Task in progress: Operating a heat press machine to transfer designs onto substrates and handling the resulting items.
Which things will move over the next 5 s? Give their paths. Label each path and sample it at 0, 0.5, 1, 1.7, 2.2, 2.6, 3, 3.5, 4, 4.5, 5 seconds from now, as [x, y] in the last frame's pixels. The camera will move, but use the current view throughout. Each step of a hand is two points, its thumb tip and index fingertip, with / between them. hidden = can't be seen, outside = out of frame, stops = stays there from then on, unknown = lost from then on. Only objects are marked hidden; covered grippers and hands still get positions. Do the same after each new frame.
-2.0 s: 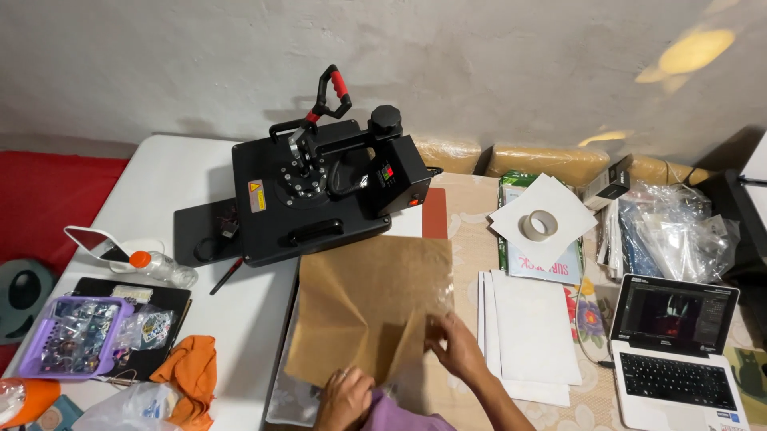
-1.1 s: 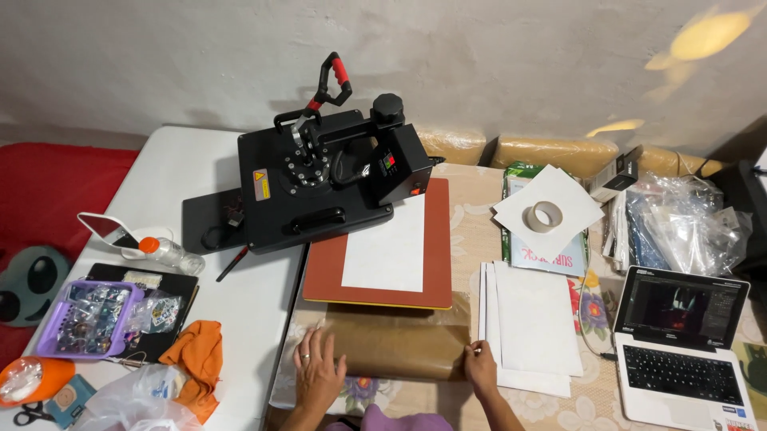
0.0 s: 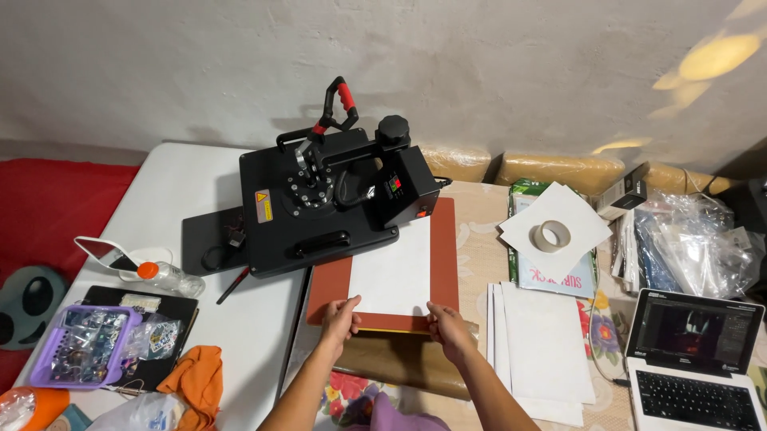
white sheet with transfer paper: [392, 269] [393, 326] [367, 375] outside outside outside outside outside hidden hidden hidden
left hand: [359, 298]/[354, 304] [366, 371]/[353, 372] [345, 388]/[341, 373] outside outside outside outside outside outside [510, 405]/[501, 394] [526, 372]/[509, 372]
right hand: [429, 303]/[432, 315] [445, 362]/[452, 364] [432, 368]/[430, 359] outside outside outside outside outside outside [593, 428]/[598, 422] [591, 383]/[598, 391]

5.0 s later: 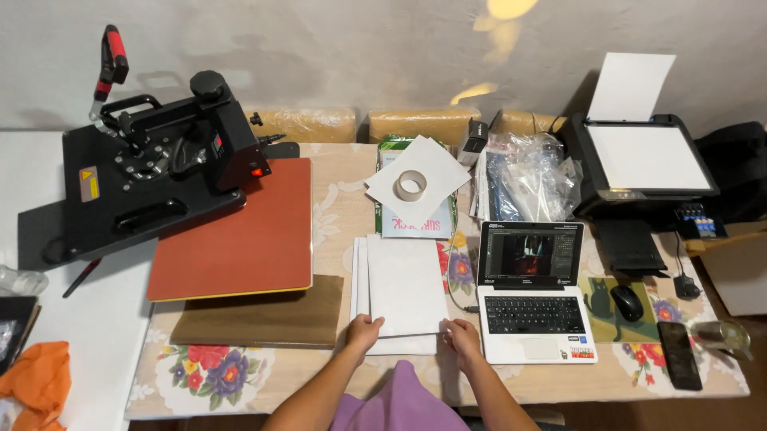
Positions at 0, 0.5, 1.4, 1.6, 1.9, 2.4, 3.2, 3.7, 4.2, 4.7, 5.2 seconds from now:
brown Teflon sheet: [258, 321] [258, 321] [258, 321] [258, 321] [258, 321] [257, 319] [222, 314] [239, 289] [238, 279] [231, 276] [239, 251]
white sheet with transfer paper: [406, 285] [395, 276] [135, 256] [109, 237] [77, 233] outside outside outside outside outside hidden
left hand: [382, 318]/[373, 321] [354, 313]/[352, 307] [212, 303]/[211, 299] [213, 282]/[208, 279] [217, 281]/[212, 277] [191, 312]/[185, 313] [93, 336]/[98, 339] [153, 304]/[157, 304] [146, 306]/[147, 283] [153, 301]/[153, 288] [167, 295]/[161, 291]
right hand: [443, 319]/[449, 325] [439, 319]/[444, 315] [286, 298]/[289, 293] [279, 282]/[291, 274] [288, 279]/[296, 270] [313, 309]/[337, 301] [328, 318]/[334, 299] [316, 279]/[322, 272] [330, 250]/[335, 241] [307, 251]/[324, 237] [307, 262]/[322, 248]

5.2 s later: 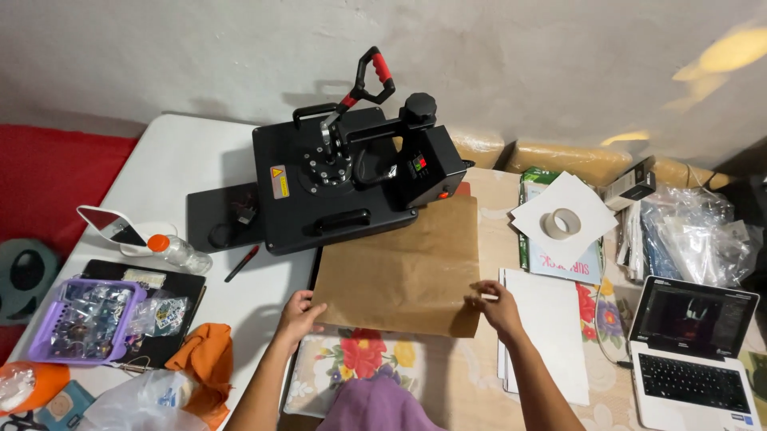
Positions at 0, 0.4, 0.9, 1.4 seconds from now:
left hand: [325, 300]/[312, 293] [324, 298]/[315, 289] [325, 290]/[318, 285] [321, 253]/[302, 228]
right hand: [470, 291]/[480, 278] [474, 303]/[478, 291] [476, 291]/[479, 284] [475, 343]/[479, 338]

